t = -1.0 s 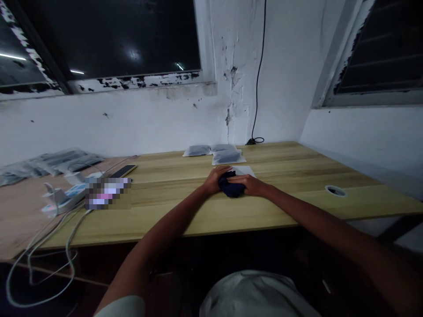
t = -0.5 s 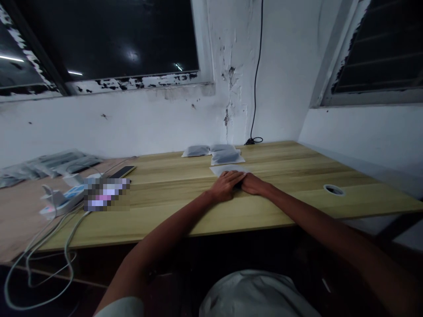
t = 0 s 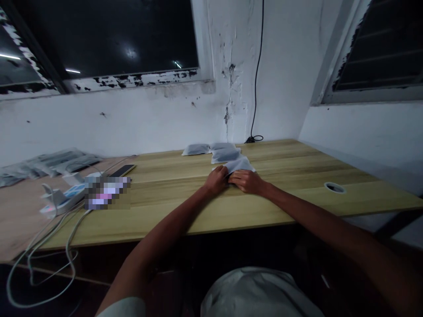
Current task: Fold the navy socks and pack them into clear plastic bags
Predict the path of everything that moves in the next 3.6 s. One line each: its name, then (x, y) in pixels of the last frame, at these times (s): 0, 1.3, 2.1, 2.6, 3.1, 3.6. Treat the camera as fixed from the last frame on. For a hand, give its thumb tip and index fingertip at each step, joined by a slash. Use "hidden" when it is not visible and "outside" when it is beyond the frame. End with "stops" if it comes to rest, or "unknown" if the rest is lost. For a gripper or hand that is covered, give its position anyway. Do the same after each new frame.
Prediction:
translucent plastic bag: (239, 166) (219, 168) (226, 165) (233, 164) (234, 168) (233, 168)
left hand: (228, 180)/(229, 176) (233, 181)/(233, 180) (226, 172)/(228, 173) (214, 169)/(214, 170) (208, 173)/(206, 172) (215, 178)/(220, 169)
right hand: (234, 183)/(228, 183) (236, 179)/(234, 180) (238, 170)/(240, 172) (255, 162)/(256, 163) (261, 168)/(261, 164) (254, 168)/(246, 157)

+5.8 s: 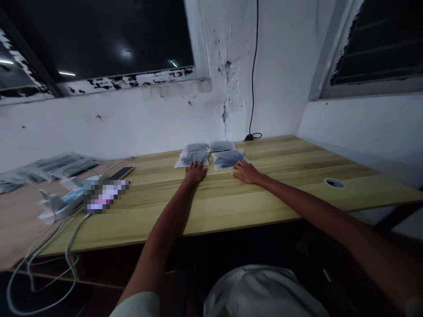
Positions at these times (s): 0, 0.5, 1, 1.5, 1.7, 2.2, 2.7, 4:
translucent plastic bag: (229, 158) (236, 162) (239, 161) (227, 160) stops
right hand: (233, 173)/(233, 169) (240, 173)/(245, 172) (232, 178)/(230, 179) (251, 167)/(250, 168) (249, 167)/(247, 167) (237, 171)/(234, 172) (235, 171)/(233, 173) (240, 171)/(239, 168)

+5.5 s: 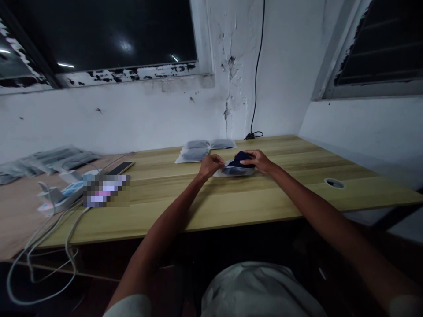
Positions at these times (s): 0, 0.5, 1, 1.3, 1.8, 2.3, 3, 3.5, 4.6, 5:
translucent plastic bag: (234, 170) (237, 162) (241, 155) (241, 155) (241, 155) (242, 156) (239, 152) stops
navy socks: (241, 160) (266, 137) (236, 173) (234, 172) (245, 177) (243, 184) (239, 183) (240, 178) stops
left hand: (223, 166)/(223, 164) (223, 163)/(224, 163) (224, 162)/(222, 167) (230, 172)/(224, 168) (228, 181)/(225, 178) (216, 184)/(225, 175) (218, 176)/(221, 176) (213, 172)/(212, 175) (201, 171)/(207, 167) (215, 174)/(211, 174)
right hand: (241, 164)/(237, 156) (266, 135)/(260, 137) (238, 165)/(240, 158) (237, 171)/(234, 165) (260, 168)/(262, 168) (244, 166)/(244, 165) (238, 181)/(230, 171) (268, 166)/(258, 166) (267, 167)/(267, 164) (262, 172)/(261, 171)

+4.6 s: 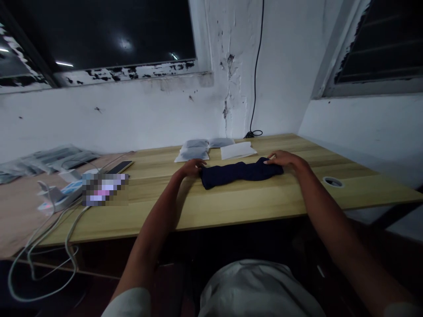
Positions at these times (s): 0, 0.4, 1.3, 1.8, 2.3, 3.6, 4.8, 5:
navy socks: (241, 173) (238, 175) (242, 189) (235, 183) (231, 179) (231, 196) (240, 189) (256, 191)
left hand: (200, 170)/(206, 166) (214, 173)/(210, 173) (233, 180)/(227, 184) (234, 182)/(222, 171) (225, 178)/(217, 167) (191, 202)/(181, 208) (255, 223)/(253, 203) (264, 221)/(264, 213)
right hand: (266, 166)/(266, 163) (260, 171)/(260, 170) (244, 171)/(237, 172) (245, 173)/(247, 182) (244, 168)/(240, 163) (266, 193)/(274, 190) (255, 197)/(254, 191) (259, 197)/(260, 184)

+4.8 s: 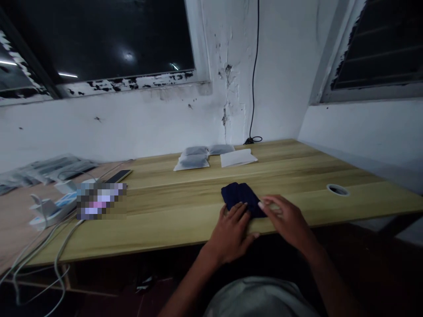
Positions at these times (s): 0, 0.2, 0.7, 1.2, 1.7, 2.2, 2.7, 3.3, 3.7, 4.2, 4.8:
translucent plastic bag: (238, 158) (238, 158) (235, 161) (230, 174) (231, 175) (231, 173) (233, 173) (235, 174) (231, 171) (226, 174) (211, 176)
navy socks: (242, 199) (259, 201) (262, 174) (241, 150) (255, 155) (255, 149) (254, 147) (225, 194) (236, 182) (229, 178) hidden
left hand: (259, 238)/(256, 215) (269, 235)/(269, 226) (234, 172)/(229, 173) (224, 188)/(220, 187) (225, 189)/(223, 183) (224, 187)/(222, 182) (218, 184)/(222, 182) (221, 181)/(224, 175) (228, 188)/(238, 176) (214, 179)/(215, 179) (231, 186)/(231, 183)
right hand: (258, 208)/(257, 202) (262, 207)/(263, 193) (261, 173)/(257, 169) (242, 158)/(241, 147) (254, 152)/(258, 151) (250, 153)/(255, 148) (247, 153)/(251, 146) (230, 194)/(217, 189) (238, 178)/(237, 179) (234, 185)/(226, 173) (231, 181)/(230, 185)

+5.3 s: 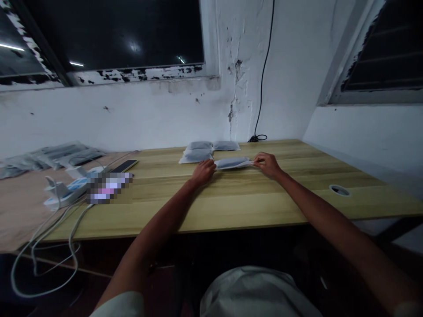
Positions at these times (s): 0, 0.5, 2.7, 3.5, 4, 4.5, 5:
translucent plastic bag: (196, 156) (196, 156) (196, 155) (209, 178) (240, 189) (242, 163) (234, 166)
translucent plastic bag: (233, 163) (231, 159) (228, 154) (228, 154) (214, 157) (199, 156) (200, 156)
left hand: (216, 170)/(215, 172) (225, 175)/(222, 172) (203, 168)/(201, 161) (192, 196)/(197, 189) (217, 209)/(225, 202) (224, 181)/(228, 180) (218, 175)/(219, 175)
right hand: (251, 163)/(253, 164) (234, 172)/(238, 162) (249, 169)/(245, 160) (227, 168)/(226, 163) (221, 171)/(215, 169) (209, 169)/(204, 163) (242, 173)/(237, 172)

